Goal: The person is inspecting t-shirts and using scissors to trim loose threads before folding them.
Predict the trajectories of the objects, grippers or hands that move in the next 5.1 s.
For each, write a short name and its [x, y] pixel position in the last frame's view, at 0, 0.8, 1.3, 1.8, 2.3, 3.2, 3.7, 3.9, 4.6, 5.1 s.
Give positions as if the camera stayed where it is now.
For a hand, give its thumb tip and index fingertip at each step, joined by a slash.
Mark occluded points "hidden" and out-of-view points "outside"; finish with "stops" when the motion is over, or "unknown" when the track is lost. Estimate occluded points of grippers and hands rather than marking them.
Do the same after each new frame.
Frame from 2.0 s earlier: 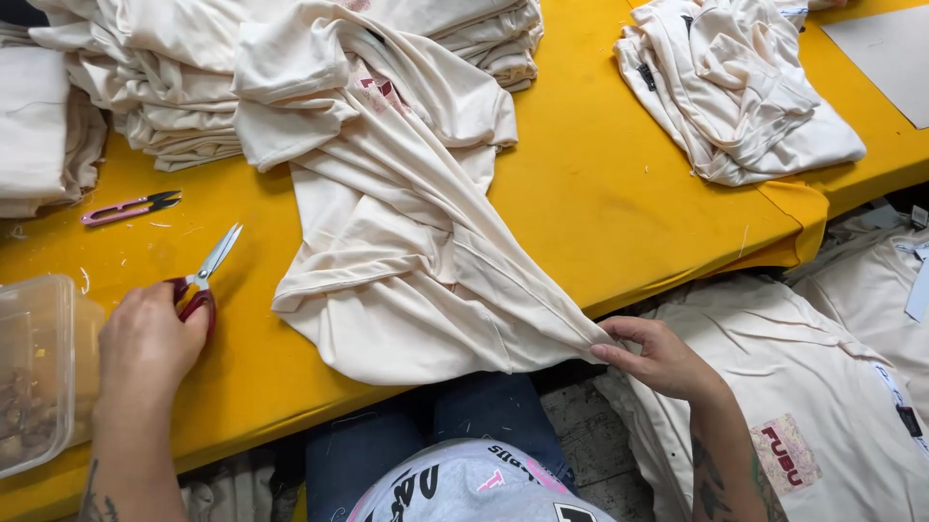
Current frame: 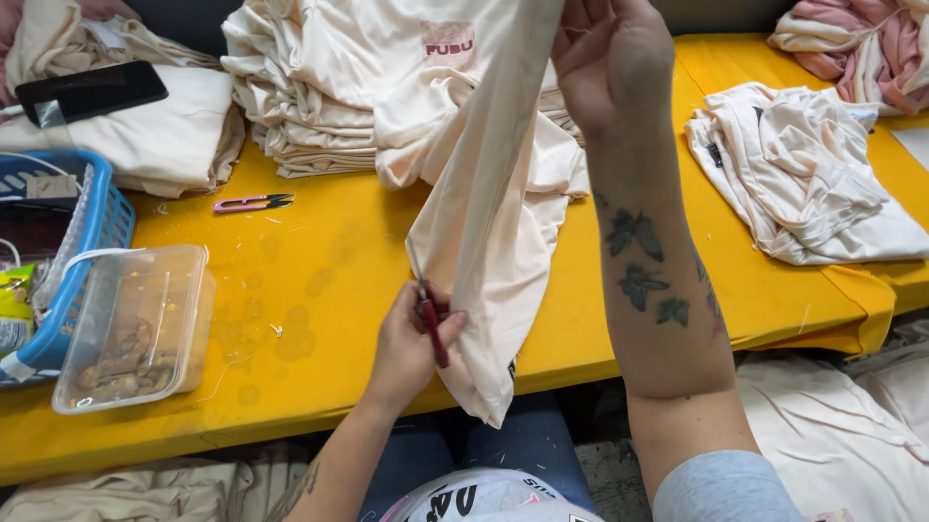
cream t-shirt: [486, 218] [467, 227] [464, 235] [460, 238] [466, 233] [470, 229] [472, 231] [473, 225] stops
red-handled scissors: [425, 297] [306, 291] [290, 297] [327, 290] [357, 295] [415, 285] [414, 284] [416, 281] [419, 281] [430, 277]
left hand: [465, 316]/[444, 306] [332, 320]/[300, 318] [317, 330]/[306, 314] [312, 324]/[314, 295] [333, 333]/[344, 288] [388, 309]/[397, 278] [389, 307]/[396, 280] [391, 305]/[399, 277] [391, 305]/[398, 279] [402, 300]/[412, 272]
right hand: outside [574, 228]/[564, 229] [521, 240]/[519, 245] [451, 273]/[454, 274] [458, 275]/[461, 264] [470, 271]/[475, 262] [476, 267]/[482, 257] [476, 265]/[482, 255] [483, 260]/[491, 250] [479, 263]/[489, 253]

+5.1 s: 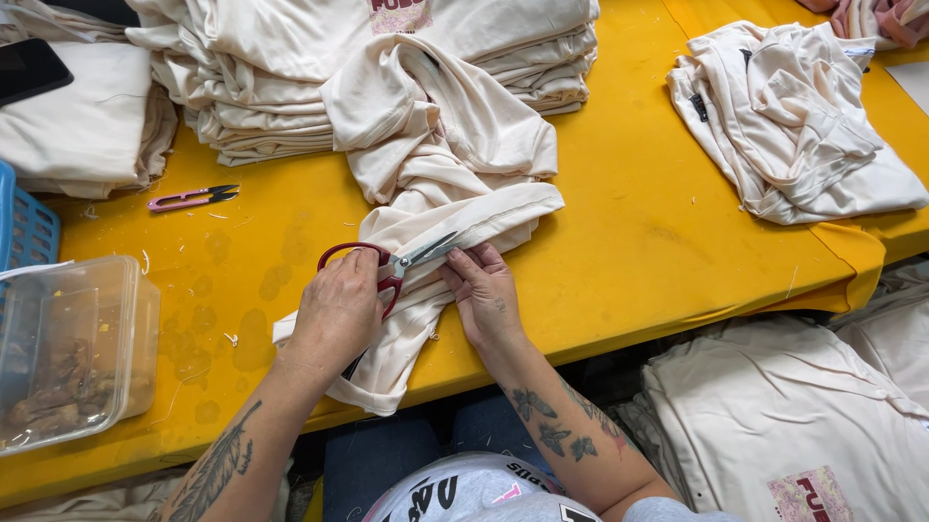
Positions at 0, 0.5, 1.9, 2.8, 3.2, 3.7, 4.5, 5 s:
red-handled scissors: [396, 265] [396, 265] [415, 257] [428, 248] stops
left hand: [368, 292]/[376, 261] [369, 292]/[373, 268] [383, 283]/[389, 264] [403, 279]/[406, 243] [395, 282]/[400, 253] [398, 279]/[405, 240] [391, 286]/[397, 252] [401, 281]/[403, 243]
right hand: [447, 248]/[458, 235] [454, 243]/[461, 230] [488, 226]/[491, 217] [478, 239]/[485, 220] [483, 234]/[491, 218] [491, 233]/[495, 211] [505, 224]/[507, 204] [479, 237]/[485, 215]

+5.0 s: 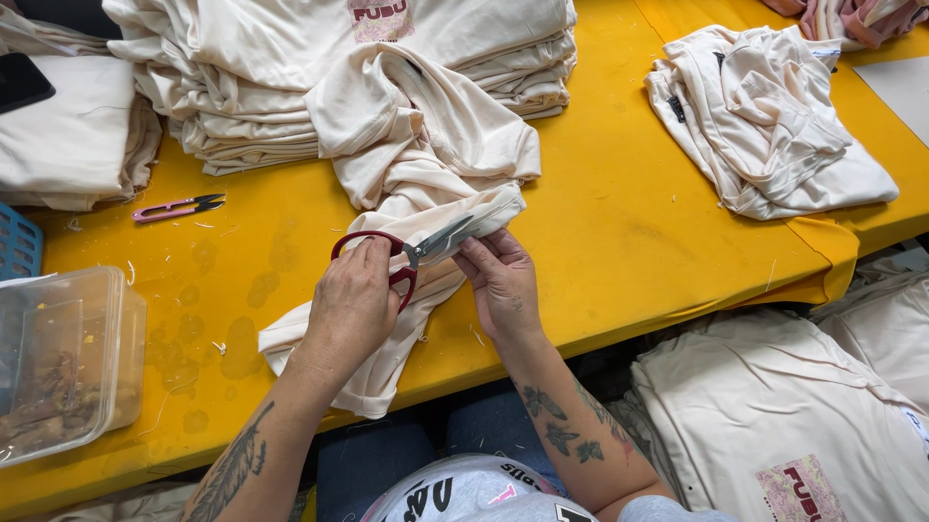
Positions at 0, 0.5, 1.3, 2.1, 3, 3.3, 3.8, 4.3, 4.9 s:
cream t-shirt: [424, 204] [426, 206] [424, 206] [426, 205] [419, 212] [423, 218] [431, 216] [442, 279] [467, 275]
red-handled scissors: [412, 254] [408, 259] [404, 257] [405, 260] [250, 229] [231, 249] [187, 268] stops
left hand: [389, 284]/[390, 246] [383, 291]/[383, 257] [383, 287]/[384, 248] [384, 293]/[385, 256] [251, 257]/[238, 246] [242, 264]/[222, 249] [306, 315]/[311, 279] [360, 240]/[359, 209] [389, 168]/[388, 155]
right hand: [464, 238]/[470, 216] [473, 234]/[477, 212] [462, 235]/[471, 208] [454, 241]/[466, 216] [526, 123]/[525, 122] [518, 130]/[512, 132] [526, 140]/[521, 139] [647, 415]/[624, 420] [459, 221]/[469, 188]

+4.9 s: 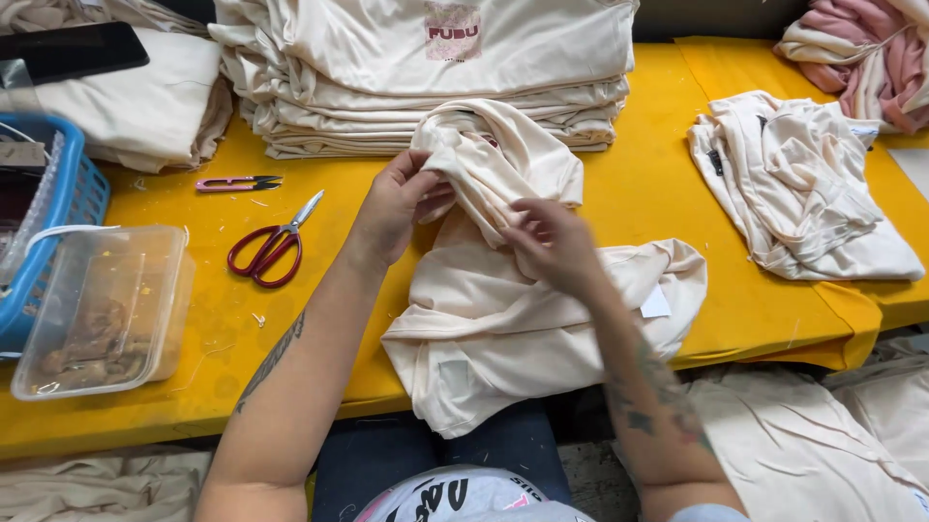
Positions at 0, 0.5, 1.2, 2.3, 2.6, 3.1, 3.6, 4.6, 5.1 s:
red-handled scissors: [287, 229] [287, 229] [287, 229] [296, 231] [374, 236] stops
left hand: [445, 175]/[446, 162] [345, 184]/[335, 151] [319, 201]/[319, 172] [288, 262]/[269, 250] [371, 272]/[362, 245] [369, 276]/[364, 231] [364, 273]/[364, 232] [368, 269]/[366, 226] [356, 270]/[357, 232]
right hand: [500, 235]/[514, 205] [455, 208]/[453, 212] [480, 254]/[479, 256] [471, 224]/[487, 201] [452, 218]/[471, 195] [435, 217]/[453, 188] [431, 218]/[452, 189] [436, 220]/[456, 188] [432, 221]/[459, 184]

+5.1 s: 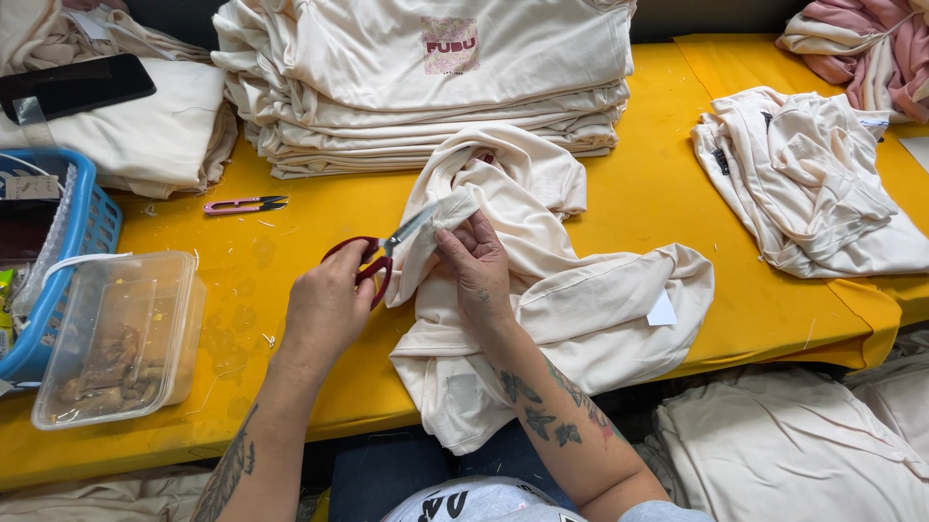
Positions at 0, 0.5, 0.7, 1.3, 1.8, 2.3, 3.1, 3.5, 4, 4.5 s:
cream t-shirt: [515, 283] [517, 284] [518, 281] [501, 282] [490, 281] [479, 280] [474, 289] [475, 296] [482, 299] [483, 292]
red-handled scissors: [386, 245] [384, 252] [374, 241] [366, 173] [374, 180] [305, 171] [333, 170] [283, 167] [351, 227] [333, 199]
left hand: [365, 282]/[365, 245] [357, 282]/[363, 239] [359, 275]/[354, 243] [393, 188]/[377, 177] [404, 195]/[383, 184] [334, 173]/[319, 174] [372, 179]/[345, 172] [318, 167]/[301, 169] [373, 222]/[334, 208] [372, 218]/[354, 209]
right hand: [438, 231]/[463, 193] [439, 234]/[467, 191] [437, 232]/[464, 189] [551, 120]/[554, 120] [479, 147]/[481, 162] [426, 162]/[441, 157] [395, 165]/[394, 175] [391, 243]/[394, 212] [406, 213]/[405, 212] [431, 204]/[479, 138]

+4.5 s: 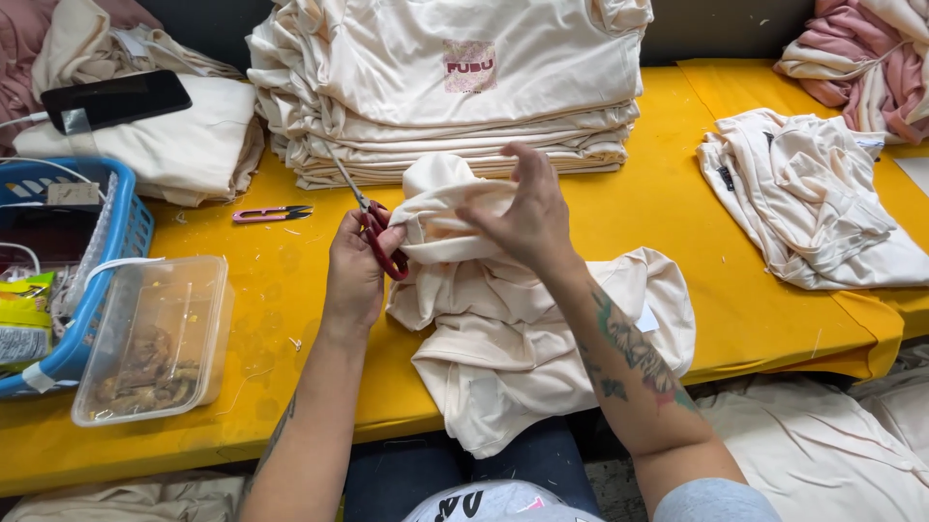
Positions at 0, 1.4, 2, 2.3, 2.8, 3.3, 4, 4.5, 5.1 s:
red-handled scissors: [364, 207] [435, 241] [410, 238] [380, 220] [425, 283] [431, 336] [350, 247] [407, 272] [426, 281]
left hand: [400, 225]/[382, 217] [431, 272]/[420, 228] [417, 261]/[398, 241] [400, 231]/[378, 211] [414, 285]/[410, 264] [416, 317]/[422, 312] [401, 264]/[382, 247] [407, 299]/[396, 262] [406, 306]/[409, 265]
right hand: [457, 213]/[504, 152] [515, 207]/[512, 198] [492, 250]/[506, 258] [503, 220]/[485, 224] [522, 231]/[506, 239] [542, 231]/[534, 245] [554, 234]/[523, 227] [487, 271]/[523, 226] [484, 271]/[524, 233]

